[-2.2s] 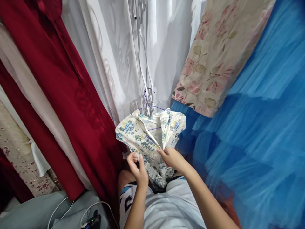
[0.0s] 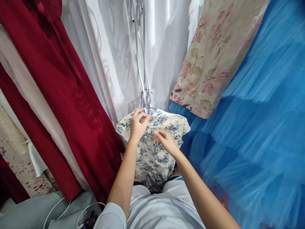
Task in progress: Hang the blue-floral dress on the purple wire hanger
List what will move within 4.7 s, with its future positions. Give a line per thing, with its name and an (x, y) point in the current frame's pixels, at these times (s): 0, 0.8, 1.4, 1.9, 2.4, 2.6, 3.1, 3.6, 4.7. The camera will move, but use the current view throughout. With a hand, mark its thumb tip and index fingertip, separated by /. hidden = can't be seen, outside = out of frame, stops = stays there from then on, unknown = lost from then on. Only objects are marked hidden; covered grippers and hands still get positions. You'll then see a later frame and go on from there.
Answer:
white dress with blue floral print: (152, 145) (151, 145) (153, 144) (155, 134) (158, 157) (156, 165) (158, 146) (153, 146) (151, 143)
left hand: (151, 117)/(150, 120) (134, 108)/(132, 106) (146, 123)/(147, 123) (118, 126)/(121, 125) (149, 133)/(152, 132) (164, 139)/(164, 135) (144, 140)/(145, 144) (124, 146)/(122, 150) (125, 117)/(124, 120)
right hand: (155, 132)/(154, 137) (149, 130)/(149, 134) (152, 130)/(152, 135) (146, 139)/(148, 144) (157, 145)/(156, 143) (159, 146)/(156, 147) (167, 107)/(168, 110) (162, 115)/(157, 112) unknown

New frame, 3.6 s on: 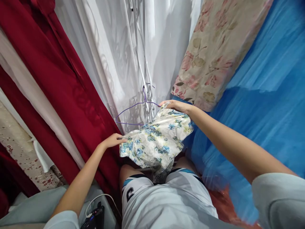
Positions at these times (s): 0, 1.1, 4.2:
left hand: (127, 141)/(125, 144) (127, 113)/(126, 116) (151, 165)/(149, 157)

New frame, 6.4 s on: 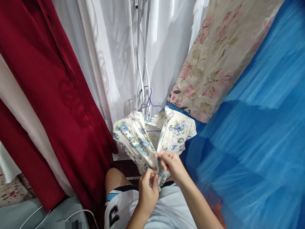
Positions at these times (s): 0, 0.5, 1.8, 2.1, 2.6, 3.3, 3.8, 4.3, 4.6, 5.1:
white dress with blue floral print: (153, 143) (150, 142) (158, 138) (155, 135) (158, 139) (166, 135) (175, 145) (160, 172) (159, 168) (144, 149)
left hand: (157, 177)/(158, 177) (157, 164)/(158, 162) (121, 135)/(122, 137) (118, 131)/(115, 132) (121, 131)/(119, 129) (162, 149)/(160, 148) (172, 157)/(175, 158) (156, 156)/(162, 161) (139, 166)/(134, 169) (119, 132)/(119, 128)
right hand: (159, 152)/(159, 161) (160, 122)/(158, 126) (170, 141)/(169, 146) (159, 146)/(159, 151) (157, 147)/(158, 153) (161, 142)/(154, 146) (168, 149)/(167, 148) (167, 157)/(161, 149) (177, 146)/(172, 144) (162, 126)/(161, 126)

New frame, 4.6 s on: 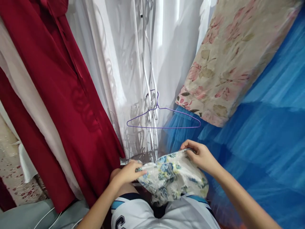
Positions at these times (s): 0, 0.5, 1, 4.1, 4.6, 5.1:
white dress with blue floral print: (169, 177) (152, 155) (151, 149) (166, 148) (161, 146) (160, 149)
purple wire hanger: (161, 116) (161, 116) (163, 117) (159, 111) (157, 110) (156, 111)
left hand: (147, 173)/(142, 176) (126, 137)/(126, 133) (136, 123)/(136, 121) (134, 128)/(133, 125) (136, 111)/(134, 106) (136, 119)/(140, 115)
right hand: (188, 152)/(182, 151) (170, 130)/(170, 130) (167, 135)/(170, 138) unknown

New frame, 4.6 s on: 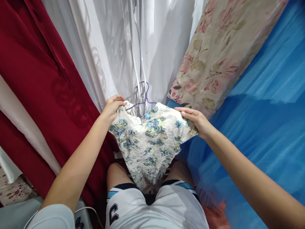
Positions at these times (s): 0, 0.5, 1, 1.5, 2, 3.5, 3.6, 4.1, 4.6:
white dress with blue floral print: (150, 141) (149, 145) (149, 147) (148, 145) (150, 147) (152, 146) (156, 146) stops
purple wire hanger: (145, 104) (144, 105) (143, 106) (143, 105) (143, 107) (137, 109) stops
left hand: (125, 106)/(123, 101) (126, 114)/(130, 110) (127, 120)/(129, 121) (130, 108)/(133, 107) (122, 109)/(123, 104) (116, 103)/(118, 105) (123, 106)/(125, 108) (127, 112)/(128, 112) (127, 99)/(130, 98)
right hand: (180, 114)/(176, 110) (177, 121)/(174, 125) (179, 122)/(177, 128) (179, 127)/(173, 131) (185, 119)/(181, 120) (189, 118)/(186, 122) (191, 116)/(186, 120) (192, 119)/(187, 125) (193, 110)/(188, 114)

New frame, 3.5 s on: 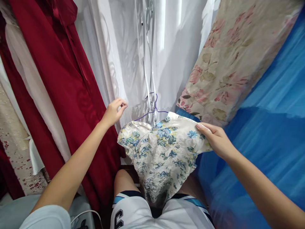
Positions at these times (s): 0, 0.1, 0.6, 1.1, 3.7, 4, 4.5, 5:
white dress with blue floral print: (160, 151) (163, 152) (164, 150) (163, 150) (143, 158) (147, 151) stops
left hand: (128, 110)/(130, 111) (134, 113)/(135, 114) (137, 118)/(137, 118) (138, 107)/(140, 105) (125, 167)/(121, 163) (150, 178)/(150, 174) (152, 183)/(155, 183) (145, 130)/(147, 125)
right hand: (197, 126)/(193, 130) (198, 125)/(194, 129) (199, 128)/(195, 133) (200, 120)/(196, 123) (157, 169)/(158, 178) (156, 176)/(158, 187) (150, 129)/(151, 135) (152, 130)/(153, 136)

